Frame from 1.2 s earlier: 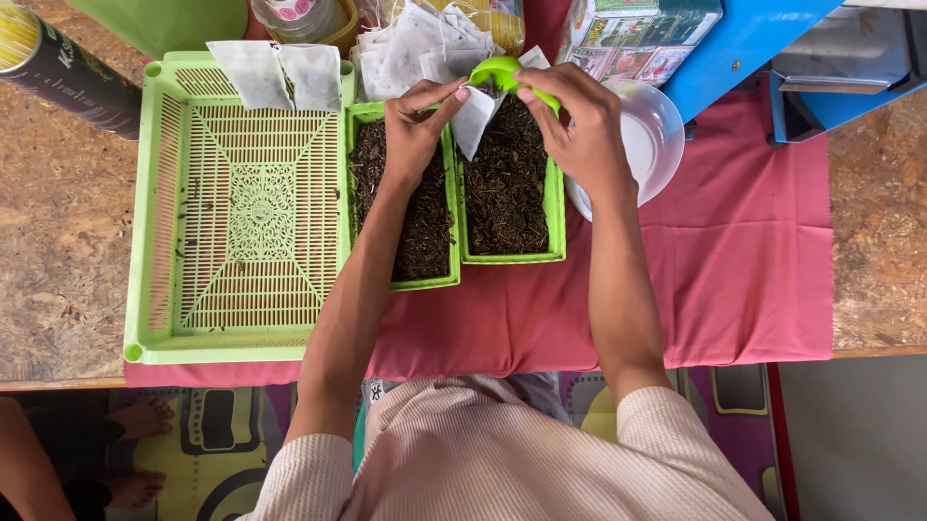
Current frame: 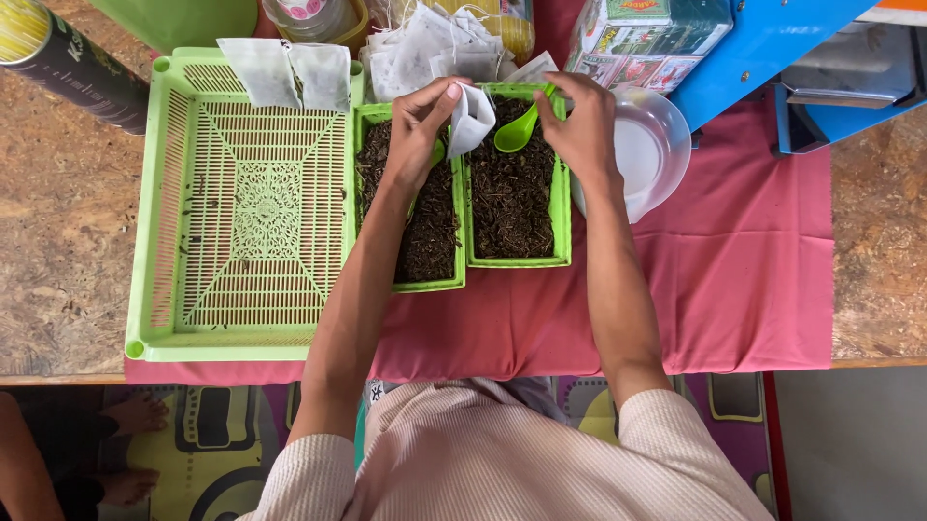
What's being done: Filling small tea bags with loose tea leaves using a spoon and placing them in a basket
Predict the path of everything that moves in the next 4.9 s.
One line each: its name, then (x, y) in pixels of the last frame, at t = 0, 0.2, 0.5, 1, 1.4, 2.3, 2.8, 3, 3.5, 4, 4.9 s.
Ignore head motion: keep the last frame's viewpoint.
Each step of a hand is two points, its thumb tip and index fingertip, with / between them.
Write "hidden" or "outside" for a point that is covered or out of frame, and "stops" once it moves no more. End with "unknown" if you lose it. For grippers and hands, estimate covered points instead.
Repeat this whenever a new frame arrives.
white tea bag: (469, 120) (477, 131) (466, 112) (481, 75) (487, 81) (493, 83) (494, 82) (495, 81) (496, 84) (512, 71) (550, 81)
left hand: (461, 94)/(473, 87) (471, 106)/(487, 103) (454, 95)/(473, 86) (482, 110)/(487, 106) (488, 120)/(486, 111) (493, 123)/(489, 113) (494, 126)/(494, 116) (495, 125)/(495, 119) (494, 121)/(497, 110) (509, 106)/(513, 103) (553, 88)/(554, 77)
right hand: (532, 98)/(536, 73) (487, 144)/(478, 97) (479, 128)/(480, 119) (487, 119)/(491, 99) (492, 117)/(494, 102) (498, 123)/(498, 112) (503, 116)/(510, 111) (505, 114)/(505, 109) (506, 110)/(508, 111) (520, 95)/(518, 91) (555, 99)/(554, 78)

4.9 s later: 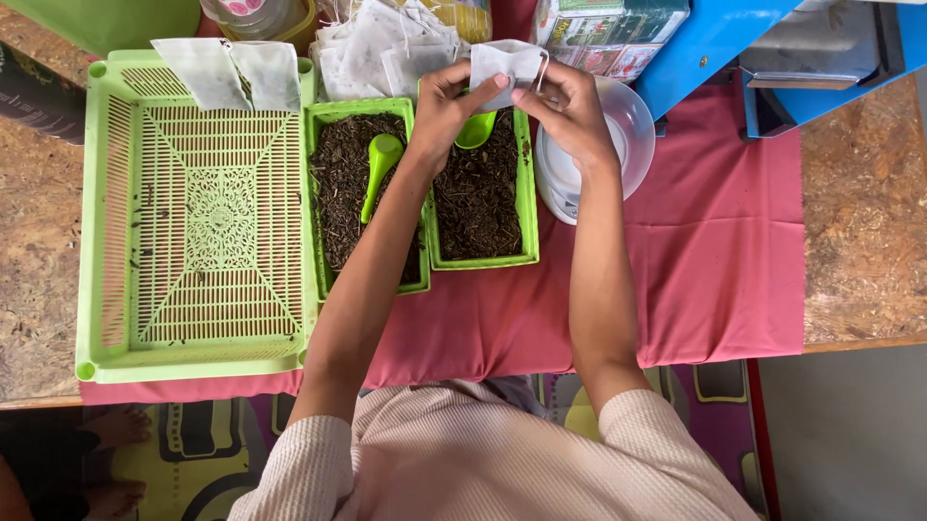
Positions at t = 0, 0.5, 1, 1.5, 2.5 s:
white tea bag: (504, 72) (491, 85) (489, 79) (484, 82) (513, 60)
left hand: (507, 81)/(507, 68) (498, 88)/(502, 77) (493, 83)/(492, 68) (492, 92)/(492, 84) (503, 101)/(501, 78)
right hand: (511, 91)/(509, 70) (500, 99)/(502, 82) (497, 81)/(498, 64) (493, 94)/(500, 92) (521, 65)/(519, 66)

